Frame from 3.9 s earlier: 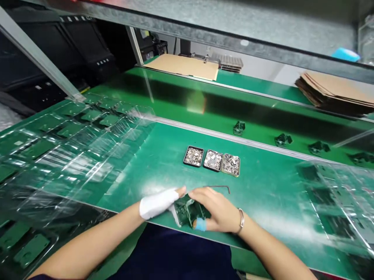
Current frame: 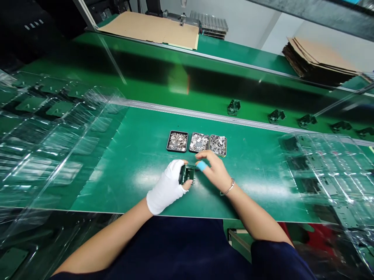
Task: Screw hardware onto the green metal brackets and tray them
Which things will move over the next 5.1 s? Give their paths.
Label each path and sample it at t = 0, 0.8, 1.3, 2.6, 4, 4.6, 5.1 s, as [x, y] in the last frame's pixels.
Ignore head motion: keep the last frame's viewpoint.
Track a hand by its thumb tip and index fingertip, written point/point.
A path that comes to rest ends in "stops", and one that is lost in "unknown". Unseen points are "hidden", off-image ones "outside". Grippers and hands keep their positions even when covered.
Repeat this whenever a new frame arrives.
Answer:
green metal bracket: [187, 174] [180, 171] [178, 173] [177, 167] [176, 171] [180, 165] [181, 175]
L-shaped hex key: [196, 172] [196, 172] hidden hidden [183, 172] [196, 169] [208, 166]
left hand: [189, 177]/[188, 163] [181, 177]/[178, 157] [181, 176]/[182, 162] [179, 172]/[176, 154] [172, 179]/[172, 160] [176, 182]/[168, 156] [178, 182]/[182, 164]
right hand: [200, 159]/[197, 158] [204, 146]/[201, 146] [189, 169]/[187, 172] [194, 167]/[188, 162] [195, 175]/[188, 175] [185, 175]/[185, 173] [225, 148]/[218, 147]

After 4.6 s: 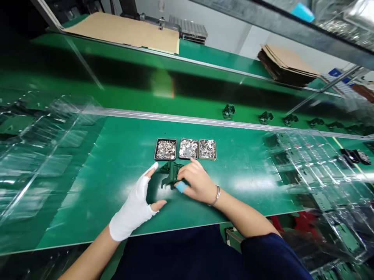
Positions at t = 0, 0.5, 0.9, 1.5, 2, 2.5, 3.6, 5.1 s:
green metal bracket: [171, 174] [172, 185] [174, 184] [175, 189] [173, 184] [173, 185] [173, 186] [206, 109]
L-shaped hex key: [185, 179] [197, 175] stops
left hand: [167, 194]/[157, 167] [169, 193]/[172, 173] [169, 190]/[170, 169] [181, 175]/[175, 187] [167, 175]/[170, 166] [171, 176]/[176, 173] [150, 168]/[151, 166] [1, 130]/[26, 120]
right hand: [176, 185]/[176, 183] [215, 151]/[208, 151] [215, 152]/[209, 153] [190, 181]/[180, 182] [180, 173]/[180, 175] [176, 175]/[175, 178] [176, 201]/[171, 177] unknown

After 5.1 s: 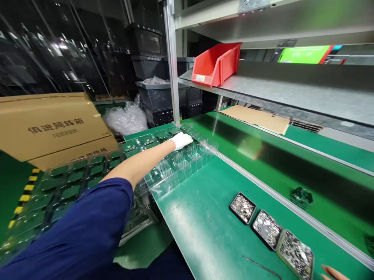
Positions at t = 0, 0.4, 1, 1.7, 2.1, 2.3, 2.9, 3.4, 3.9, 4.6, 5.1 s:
green metal bracket: [189, 140] [193, 137] [248, 269] [251, 266] [251, 266] [251, 266] [235, 256] [239, 259] [240, 258] [245, 258] [236, 255]
left hand: [185, 145]/[192, 144] [192, 143]/[193, 139] [238, 222]/[231, 230] [239, 208]/[235, 208] [251, 232]/[245, 236] [259, 260]/[252, 267] [236, 270]/[239, 243] [237, 271]/[242, 251] [236, 257]/[246, 247] [247, 270]/[249, 244] [237, 247]/[237, 246]

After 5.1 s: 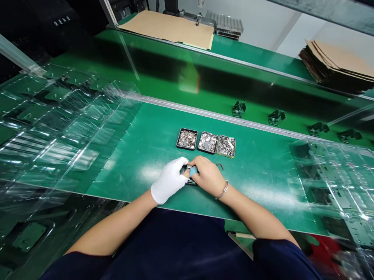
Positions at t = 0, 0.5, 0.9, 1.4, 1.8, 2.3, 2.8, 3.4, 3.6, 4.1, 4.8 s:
L-shaped hex key: [219, 165] [219, 165] [219, 165] [219, 165] [219, 165] [219, 165] [206, 175] [209, 173] [209, 173] hidden hidden
left hand: [188, 169]/[189, 168] [192, 179]/[192, 163] [191, 180]/[192, 165] [186, 172]/[188, 170] [187, 170]/[188, 170] [192, 182]/[191, 174] [191, 182]/[192, 167] [179, 160]/[180, 151] [185, 153]/[187, 153] [195, 167]/[193, 173] [189, 177]/[191, 163]
right hand: [197, 172]/[190, 168] [198, 168]/[192, 167] [199, 169]/[192, 168] [197, 174]/[189, 169] [197, 174]/[190, 169] [198, 174]/[191, 173] [205, 158]/[201, 154] [213, 145]/[207, 146] [210, 146]/[209, 147] [201, 170]/[201, 170] [196, 168]/[194, 170]

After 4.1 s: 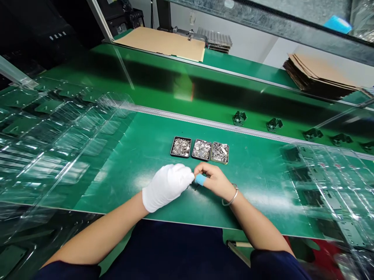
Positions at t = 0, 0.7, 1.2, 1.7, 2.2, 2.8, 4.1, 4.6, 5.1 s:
green metal bracket: [192, 182] [180, 182] [181, 183] [182, 185] [185, 180] [185, 178] [185, 178] [190, 174] [188, 179]
L-shaped hex key: hidden hidden hidden hidden hidden [201, 181] [194, 181] [203, 179] [211, 177]
left hand: [188, 176]/[187, 181] [183, 185]/[185, 171] [183, 186]/[186, 173] [181, 178]/[183, 178] [183, 175]/[184, 162] [181, 186]/[182, 168] [182, 187]/[182, 170] [186, 188]/[184, 163] [182, 185]/[186, 165]
right hand: [195, 178]/[194, 178] [190, 176]/[188, 178] [192, 179]/[187, 179] [192, 180]/[186, 177] [197, 172]/[193, 170] [213, 182]/[204, 182] [205, 185]/[197, 184] [192, 187]/[192, 185] [225, 156]/[217, 155]

